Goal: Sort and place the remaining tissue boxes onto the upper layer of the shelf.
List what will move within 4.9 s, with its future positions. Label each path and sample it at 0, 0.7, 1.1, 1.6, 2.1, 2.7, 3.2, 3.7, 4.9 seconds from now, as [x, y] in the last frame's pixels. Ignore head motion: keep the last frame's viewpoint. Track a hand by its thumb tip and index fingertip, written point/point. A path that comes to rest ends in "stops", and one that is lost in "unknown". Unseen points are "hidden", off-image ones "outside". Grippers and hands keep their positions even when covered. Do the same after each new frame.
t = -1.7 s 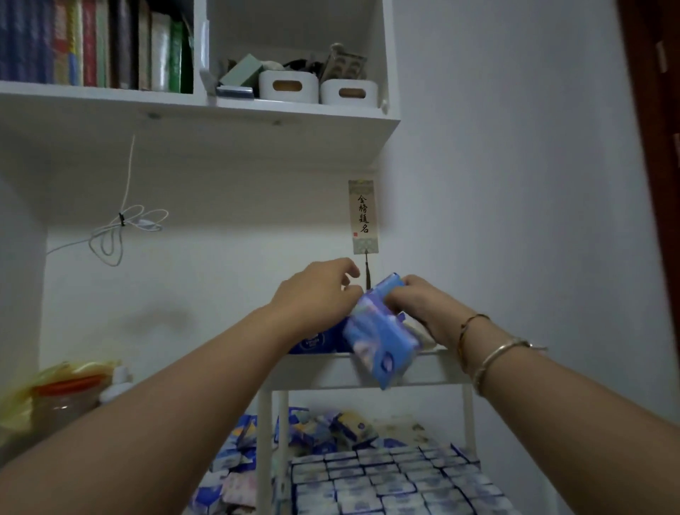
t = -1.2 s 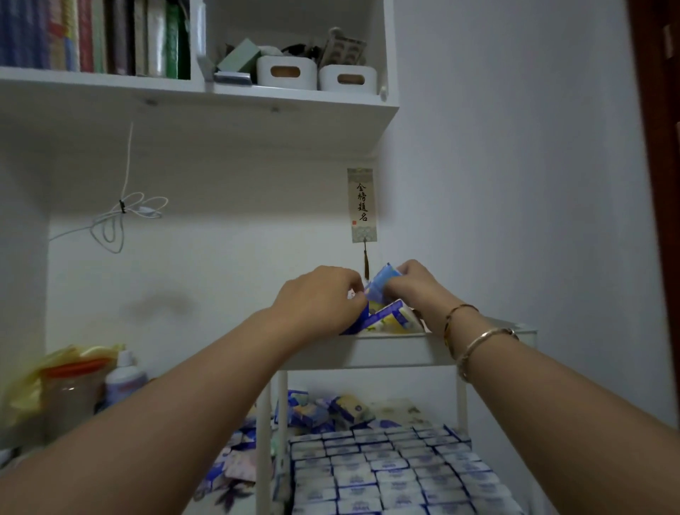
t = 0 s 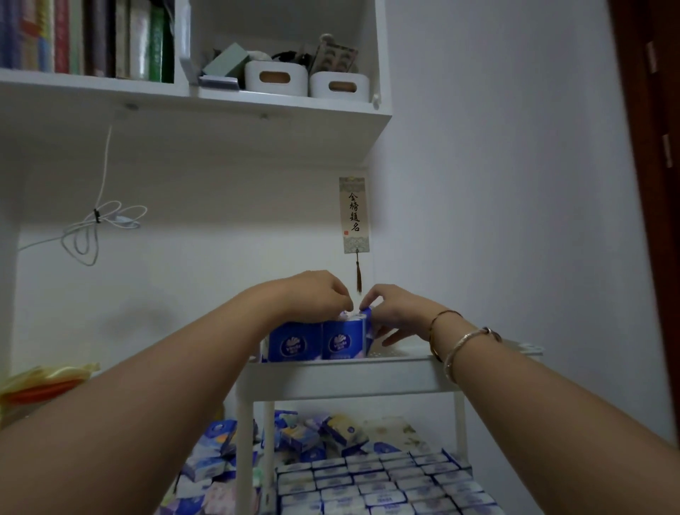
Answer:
light blue tissue pack: hidden [389, 356] [384, 359] [384, 349] [370, 330] [363, 329] [366, 325] hidden hidden
dark blue tissue pack: [367, 327] [361, 324] [358, 323] [354, 322] [350, 321] hidden hidden hidden hidden
cream and blue tissue pack: hidden [395, 360] [395, 360] [395, 360] [395, 360] [395, 360] [398, 347] [356, 332] [338, 343]
left hand: [349, 301]/[355, 306] [334, 307]/[344, 305] [351, 306]/[363, 307] [372, 337]/[366, 330] [350, 303]/[353, 304] [349, 300]/[354, 301] [357, 288]/[355, 297] [327, 311]/[332, 314] outside
right hand: [370, 326]/[360, 312] [371, 299]/[358, 303] [394, 357]/[379, 350] [375, 336]/[388, 334] [378, 332]/[374, 323] [371, 333]/[374, 322] [412, 362]/[415, 362] [374, 339]/[365, 328] outside

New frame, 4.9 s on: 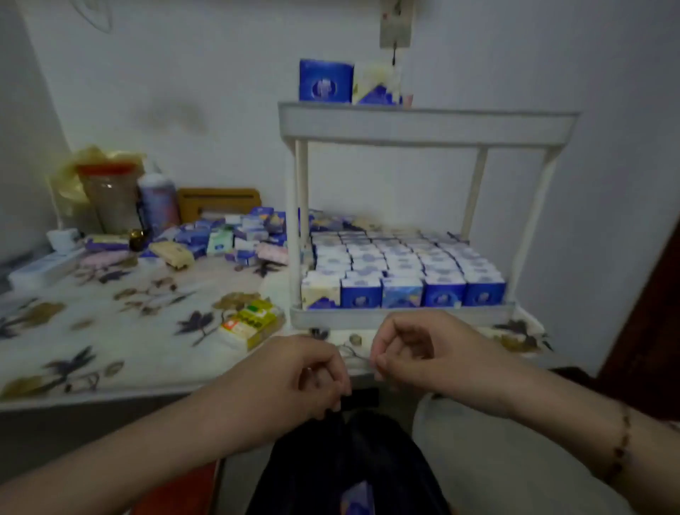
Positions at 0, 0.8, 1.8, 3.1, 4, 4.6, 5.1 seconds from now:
blue tissue pack with orange patch: [357, 499] outside outside hidden hidden hidden hidden
bunch of blue and white tissue packs: hidden hidden hidden hidden [257, 239] [241, 209] [221, 161]
bunch of blue tissue packs: hidden hidden hidden hidden [264, 222] [298, 211] [357, 204]
left hand: [338, 379]/[347, 393] [353, 509]/[356, 484] outside/[435, 8] [261, 126]/[277, 131] [260, 241]/[252, 217] [251, 211]/[237, 215] [227, 162]/[214, 156]
right hand: [376, 360]/[373, 364] outside/[365, 508] outside [365, 194]/[362, 208] [269, 235]/[255, 201] [307, 215]/[311, 209] [354, 205]/[361, 195]

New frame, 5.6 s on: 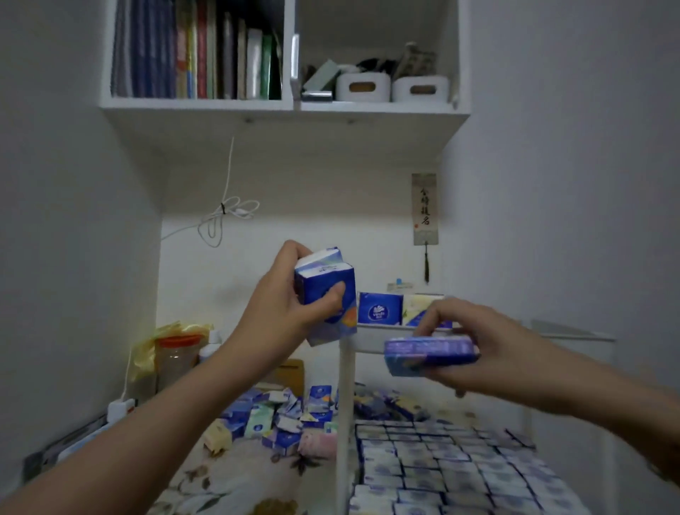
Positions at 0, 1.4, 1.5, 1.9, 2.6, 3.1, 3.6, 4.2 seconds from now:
bunch of blue tissue packs: [429, 355] [448, 313] [450, 313] [449, 313] [455, 315] stops
left hand: [344, 284]/[321, 270] [440, 271]/[417, 294] [443, 270]/[412, 292] [439, 305]/[418, 301] [322, 317]/[324, 326] [299, 419]/[302, 395] [304, 436]/[295, 417] [300, 444]/[297, 415]
right hand: [416, 371]/[414, 346] [441, 324]/[449, 299] [448, 326]/[451, 314] [446, 336]/[441, 331] [447, 405]/[424, 406] [380, 406]/[371, 410] [314, 411]/[311, 384] [311, 407]/[310, 393]

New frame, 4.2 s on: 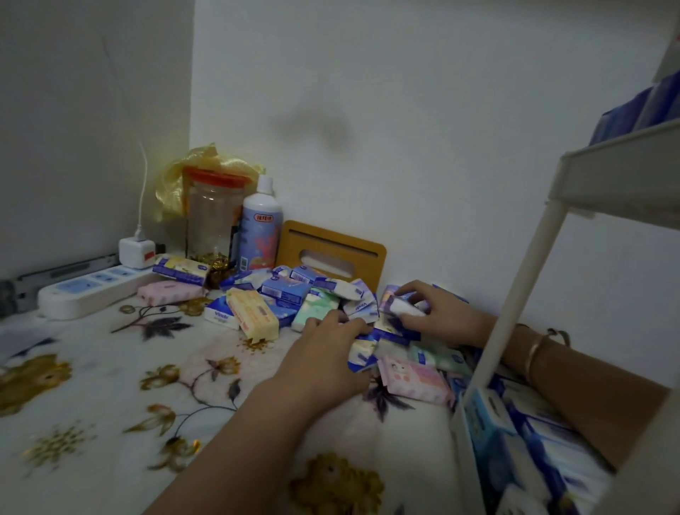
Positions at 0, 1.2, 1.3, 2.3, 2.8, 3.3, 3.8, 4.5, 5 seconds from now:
pale yellow tissue pack: [361, 354] [365, 293] [375, 293] hidden hidden hidden outside outside hidden
left hand: [379, 369]/[376, 324] [352, 269]/[358, 278] [363, 271]/[368, 278] unknown
right hand: [395, 316]/[394, 296] [391, 307]/[377, 285] [399, 308]/[382, 290] unknown

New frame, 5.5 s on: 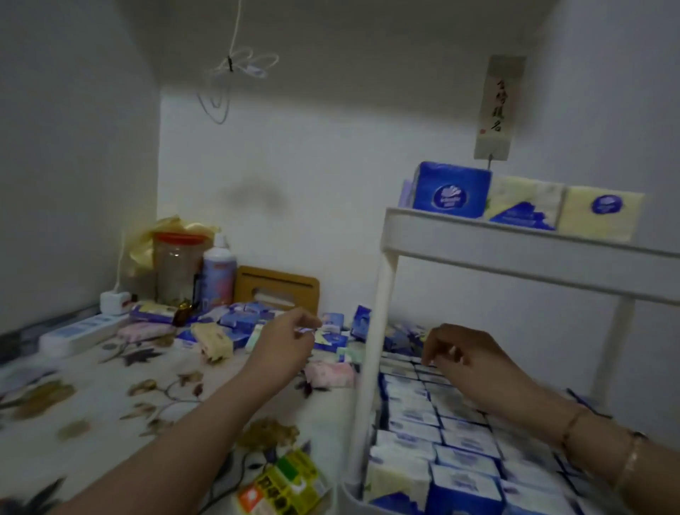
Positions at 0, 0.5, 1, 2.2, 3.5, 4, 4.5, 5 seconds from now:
bunch of dark blue and white tissue packs: [329, 341] [331, 341] [331, 349] [316, 317] [672, 91] [671, 141] [555, 230] [544, 222]
mint green tissue pack: hidden [347, 350] [347, 350] [363, 338] hidden hidden hidden hidden
left hand: [305, 330]/[322, 325] [333, 349]/[330, 330] [338, 355]/[317, 332] [332, 333]/[317, 308] outside/[660, 80] [663, 120]/[592, 140] [518, 197]/[497, 209] [516, 200]/[502, 210]
right hand: [436, 355]/[425, 368] [371, 325]/[372, 319] [372, 335]/[381, 329] [370, 346]/[382, 344] outside/[602, 122] [649, 145]/[641, 135] [546, 243]/[535, 221] [532, 250]/[524, 226]

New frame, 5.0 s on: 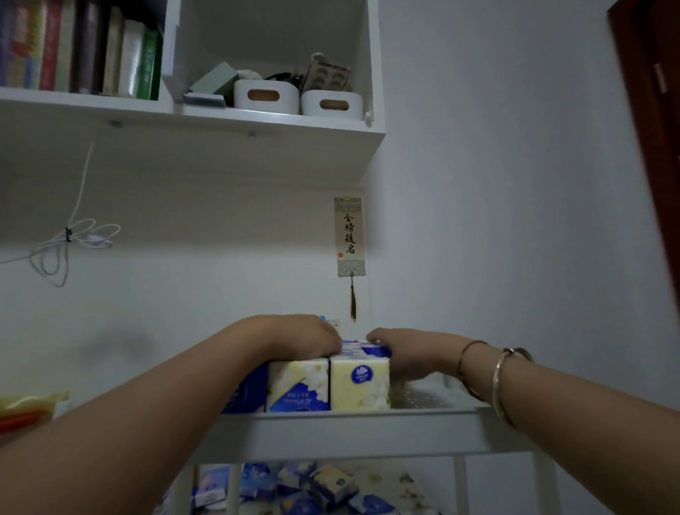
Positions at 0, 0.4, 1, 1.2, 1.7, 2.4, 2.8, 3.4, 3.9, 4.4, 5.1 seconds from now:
bunch of dark blue and white tissue packs: [374, 351] [383, 362] hidden hidden hidden hidden hidden hidden hidden hidden hidden
stack of blue and cream tissue packs: hidden hidden hidden hidden hidden outside outside outside [25, 498] [43, 347] [388, 275]
left hand: [339, 342]/[339, 346] [277, 287]/[296, 298] outside outside outside outside outside outside outside/[13, 483] [56, 330]/[39, 321] [314, 255]/[317, 273]
right hand: [371, 379]/[365, 352] [368, 300]/[336, 281] outside outside outside outside [53, 512]/outside outside/[144, 505] [68, 434]/[74, 478] [54, 330]/[67, 326] [379, 272]/[414, 242]

